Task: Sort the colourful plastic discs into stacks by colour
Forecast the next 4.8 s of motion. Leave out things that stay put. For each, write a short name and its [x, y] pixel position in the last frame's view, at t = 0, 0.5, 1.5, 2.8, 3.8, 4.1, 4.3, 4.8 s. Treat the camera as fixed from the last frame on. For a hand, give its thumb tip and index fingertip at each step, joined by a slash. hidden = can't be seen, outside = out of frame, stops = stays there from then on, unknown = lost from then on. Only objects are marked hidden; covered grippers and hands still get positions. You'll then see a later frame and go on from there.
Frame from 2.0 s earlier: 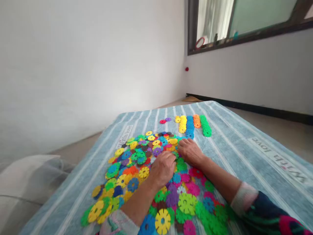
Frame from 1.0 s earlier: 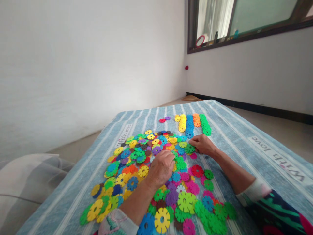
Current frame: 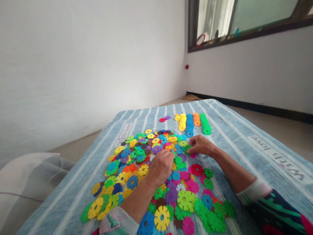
green plastic disc: [187, 148] [188, 144] [177, 151] [173, 151] [174, 153] [175, 153] [185, 140] [207, 132]
left hand: [172, 158]/[174, 162] [168, 153]/[171, 158] [170, 153]/[171, 154] [174, 156]/[173, 154] [175, 157]/[176, 154] [175, 158]/[177, 151] [174, 158]/[175, 153] [175, 158]/[176, 159]
right hand: [188, 152]/[192, 149] [187, 149]/[191, 146] [175, 151]/[176, 153] [176, 154]/[181, 157] [178, 156]/[178, 160] [179, 154]/[179, 157] [186, 141]/[187, 142] [207, 131]/[207, 130]

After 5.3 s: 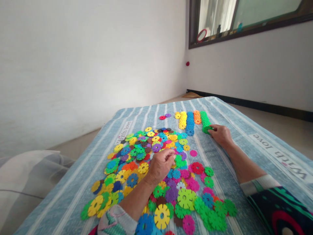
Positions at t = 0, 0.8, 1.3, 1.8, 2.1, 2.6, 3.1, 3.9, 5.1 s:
pile of mixed-colour plastic discs: [155, 180] [155, 180] [155, 180] [155, 180] [155, 180] [155, 180] [155, 180] [155, 180] [160, 185]
left hand: [175, 157]/[176, 158] [175, 157]/[177, 158] [174, 158]/[177, 159] [172, 155]/[174, 158] [171, 155]/[173, 158] [168, 154]/[170, 158] [163, 154]/[165, 157] [154, 163]/[153, 169] [164, 191]/[168, 189]
right hand: [209, 130]/[208, 127] [202, 132]/[199, 127] [202, 132]/[199, 131] [203, 134]/[202, 130] [203, 143]/[202, 138] [201, 155]/[198, 157] [202, 155]/[199, 157] [198, 171]/[196, 160] [200, 168]/[200, 169]

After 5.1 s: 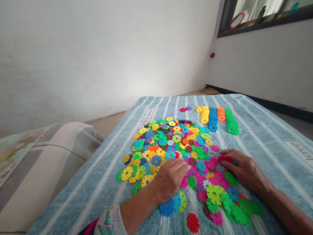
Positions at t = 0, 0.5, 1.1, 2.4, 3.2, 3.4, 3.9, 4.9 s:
red plastic disc: [224, 159] [225, 159] [222, 158] [221, 157] [221, 158] [221, 157] [221, 157] [216, 155]
pile of mixed-colour plastic discs: [180, 167] [179, 166] [176, 165] [174, 161] [174, 161] [174, 161] [173, 160] [174, 146]
left hand: [186, 172]/[189, 172] [175, 160]/[177, 164] [181, 153]/[184, 150] [170, 142]/[171, 135] [180, 150]/[182, 151] [181, 152]/[181, 149] [185, 157]/[185, 155] [183, 109]/[180, 109]
right hand: [222, 161]/[220, 162] [222, 159]/[220, 161] [219, 159]/[217, 161] [218, 158]/[218, 162] [218, 158]/[217, 161] [218, 158]/[217, 161] [219, 157]/[218, 160] [216, 154]/[214, 160]

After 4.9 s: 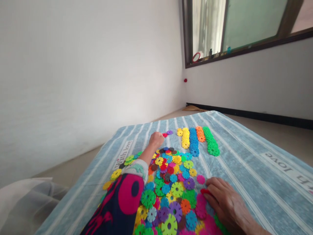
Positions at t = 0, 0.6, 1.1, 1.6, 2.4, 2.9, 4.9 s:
red plastic disc: [164, 135] [165, 135] [160, 137] [200, 177] [197, 222] [118, 203] [162, 137]
red plastic disc: [206, 193] [203, 190] [204, 182] [205, 182] [198, 224] [119, 202] [162, 137]
left hand: [165, 137]/[163, 137] [167, 132]/[164, 133] [164, 136]/[160, 137] [207, 182]/[197, 176] [200, 229]/[198, 224] [122, 205]/[122, 205] [150, 150]/[151, 151]
right hand: [206, 192]/[207, 200] [203, 189]/[207, 198] [206, 182]/[207, 192] [209, 179]/[214, 194] [205, 221]/[204, 226] [200, 231]/[195, 220] [195, 217]/[193, 219]

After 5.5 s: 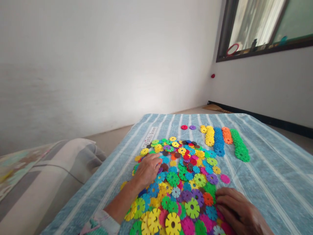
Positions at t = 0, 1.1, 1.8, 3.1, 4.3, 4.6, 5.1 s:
left hand: [159, 164]/[163, 164] [153, 163]/[156, 161] [151, 159]/[153, 162] [145, 156]/[146, 159] [146, 154]/[147, 158] [144, 154]/[145, 158] [141, 153]/[142, 157]
right hand: [218, 209]/[214, 207] [199, 196]/[194, 192] [197, 202]/[197, 202] outside/[138, 227] [148, 201]/[149, 190] [146, 209]/[152, 207] [144, 200]/[149, 198]

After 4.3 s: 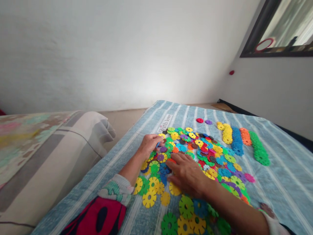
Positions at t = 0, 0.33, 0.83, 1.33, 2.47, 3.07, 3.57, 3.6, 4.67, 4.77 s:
pile of mixed-colour plastic discs: [193, 178] [192, 180] [189, 178] [185, 174] [185, 170] stops
left hand: [165, 137]/[164, 141] [164, 137]/[163, 141] [160, 135]/[160, 139] [159, 134]/[159, 138] [162, 135]/[161, 139] [165, 137]/[163, 141] stops
right hand: [168, 179]/[168, 171] [168, 186]/[172, 185] [165, 178]/[168, 177] [165, 159]/[166, 155] [189, 176]/[189, 176] [201, 167]/[202, 168] [203, 160]/[203, 168] [202, 158]/[203, 166] [192, 140]/[190, 141] [190, 140]/[189, 140]

